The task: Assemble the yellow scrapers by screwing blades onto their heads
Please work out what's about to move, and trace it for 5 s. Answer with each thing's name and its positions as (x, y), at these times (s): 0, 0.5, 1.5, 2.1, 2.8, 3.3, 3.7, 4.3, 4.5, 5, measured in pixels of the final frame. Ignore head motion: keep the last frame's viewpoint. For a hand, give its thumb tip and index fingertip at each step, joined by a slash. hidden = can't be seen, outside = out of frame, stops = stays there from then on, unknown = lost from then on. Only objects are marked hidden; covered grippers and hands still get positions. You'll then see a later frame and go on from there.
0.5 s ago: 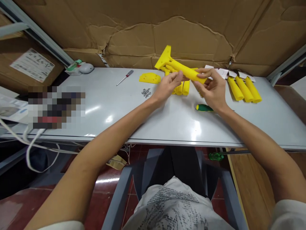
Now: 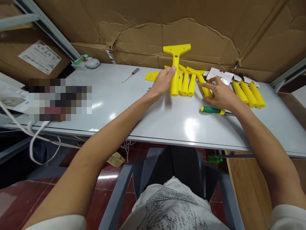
yellow scraper handle: (175, 66) (180, 70) (177, 111) stops
metal scraper blade: hidden hidden hidden hidden hidden hidden hidden hidden (212, 93) (220, 80)
left hand: (179, 61)/(176, 76) (183, 68)/(178, 80) (172, 102)/(171, 99) (164, 98)/(157, 96) (174, 90)/(172, 93) (173, 84)/(170, 86) (175, 92)/(179, 84) (174, 91)/(180, 85) (177, 95)/(181, 83) (179, 83)/(180, 80)
right hand: (203, 96)/(199, 84) (199, 87)/(195, 80) (207, 105)/(205, 103) (204, 94)/(200, 96) (215, 96)/(212, 94) (215, 95)/(214, 86) (221, 85)/(229, 76) (220, 80)/(227, 77) (213, 94)/(217, 90) (218, 84)/(221, 82)

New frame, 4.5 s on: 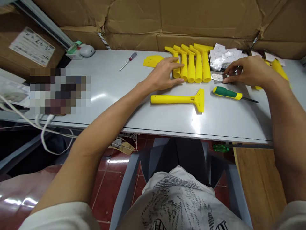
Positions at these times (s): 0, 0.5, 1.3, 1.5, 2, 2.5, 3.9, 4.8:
yellow scraper handle: (181, 100) (181, 100) (181, 100) (181, 100) (181, 100) (181, 100) (187, 97) (192, 93)
metal scraper blade: (222, 78) (234, 60) (202, 72) (202, 71) (211, 68) (205, 77) (206, 95) (206, 92)
left hand: (180, 82)/(185, 68) (182, 67)/(183, 64) (200, 61)/(185, 79) (199, 59)/(184, 78) (202, 82)/(194, 79) (197, 73)/(187, 76) (184, 97)/(191, 92) (183, 97)/(204, 101)
right hand: (223, 79)/(228, 73) (230, 66)/(234, 62) (206, 71)/(213, 77) (207, 70)/(213, 77) (214, 63)/(221, 72) (202, 80)/(214, 81) (194, 92)/(204, 77) (193, 83)/(210, 73)

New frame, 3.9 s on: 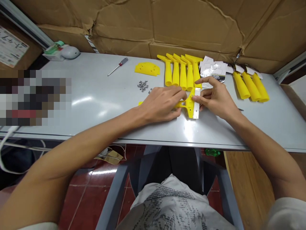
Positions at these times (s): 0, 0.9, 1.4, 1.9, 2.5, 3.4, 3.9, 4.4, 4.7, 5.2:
yellow scraper handle: (179, 105) (183, 102) (185, 106) (188, 104) (186, 95) (183, 95) (181, 94) (176, 92) (179, 92) (172, 94)
metal scraper blade: (197, 103) (197, 101) (197, 110) (195, 112) (193, 98) (191, 101) (193, 92) (195, 82) (195, 82) (192, 85)
yellow cover plate: (147, 68) (147, 68) (147, 68) (171, 67) (217, 65) (195, 88) (192, 89) (189, 88) (189, 86) (187, 88)
left hand: (176, 104)/(182, 100) (174, 105)/(195, 109) (179, 110)/(193, 115) (181, 109)/(191, 112) (176, 101)/(189, 102) (179, 99)/(186, 95) (180, 99)/(181, 95) (176, 94)/(181, 96) (175, 94)/(182, 92) (187, 97)/(182, 79)
right hand: (185, 101)/(195, 86) (184, 93)/(200, 83) (177, 56)/(182, 63) unknown

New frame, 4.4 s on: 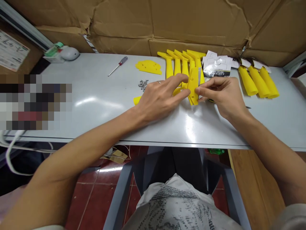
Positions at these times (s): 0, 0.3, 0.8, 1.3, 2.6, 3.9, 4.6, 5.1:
yellow scraper handle: (179, 91) (182, 92) (175, 95) (174, 96) (124, 66) (113, 64) (116, 66) (116, 66)
metal scraper blade: (199, 80) (199, 80) (196, 83) (195, 86) (139, 33) (116, 31) (123, 34) (124, 36)
yellow cover plate: (194, 86) (193, 85) (191, 87) (188, 89) (134, 38) (112, 36) (119, 39) (119, 41)
left hand: (179, 93)/(184, 94) (178, 93)/(185, 91) (190, 95)/(185, 77) (197, 97)/(182, 90) (140, 45)/(133, 54) (122, 40)/(112, 46) (127, 46)/(120, 49) (129, 30)/(120, 49)
right hand: (189, 90)/(199, 90) (188, 91)/(202, 80) (184, 91)/(193, 90) (180, 95)/(192, 93) (168, 99)/(158, 100) (155, 72)/(149, 71) (148, 85)/(148, 92) (162, 84)/(159, 91)

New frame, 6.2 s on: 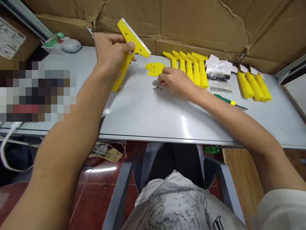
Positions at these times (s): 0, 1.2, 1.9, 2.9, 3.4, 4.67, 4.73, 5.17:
yellow scraper handle: (125, 64) (127, 67) (129, 68) (163, 90) (175, 96) (184, 98) stops
metal scraper blade: (137, 36) (140, 40) (144, 44) (185, 78) (193, 88) (201, 96) stops
yellow cover plate: (133, 40) (137, 43) (140, 47) (180, 78) (188, 89) (195, 95) stops
small metal screws: hidden (169, 73) (159, 87) (183, 95) (200, 101) stops
left hand: (137, 47)/(131, 48) (151, 46)/(135, 50) (156, 51)/(140, 52) (186, 87)/(177, 82) (196, 97)/(185, 91) (201, 106)/(189, 97) stops
right hand: (168, 82)/(160, 85) (165, 68)/(169, 69) (162, 89)/(159, 93) (191, 94)/(194, 104) (196, 77)/(199, 80) (193, 81)/(200, 93) (194, 81)/(201, 92) (190, 92)/(200, 95)

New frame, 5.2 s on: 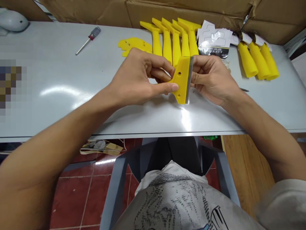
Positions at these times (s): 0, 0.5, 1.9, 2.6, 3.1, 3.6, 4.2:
yellow scraper handle: (168, 84) (166, 90) (168, 84) (157, 78) (160, 85) (165, 89) (167, 88)
metal scraper blade: (189, 80) (191, 87) (188, 79) (180, 65) (180, 74) (185, 91) (186, 90)
yellow cover plate: (182, 80) (184, 87) (181, 79) (172, 66) (174, 74) (179, 83) (180, 82)
left hand: (189, 94)/(175, 82) (189, 98)/(178, 88) (190, 92)/(173, 80) (186, 79)/(168, 62) (187, 83)/(171, 71) (192, 86)/(178, 79) (187, 84)/(177, 78)
right hand: (173, 72)/(188, 76) (166, 74)/(187, 81) (180, 52)/(185, 79) (188, 73)/(196, 77) (189, 79)/(194, 84) (174, 73)/(176, 80) (180, 68)/(175, 77)

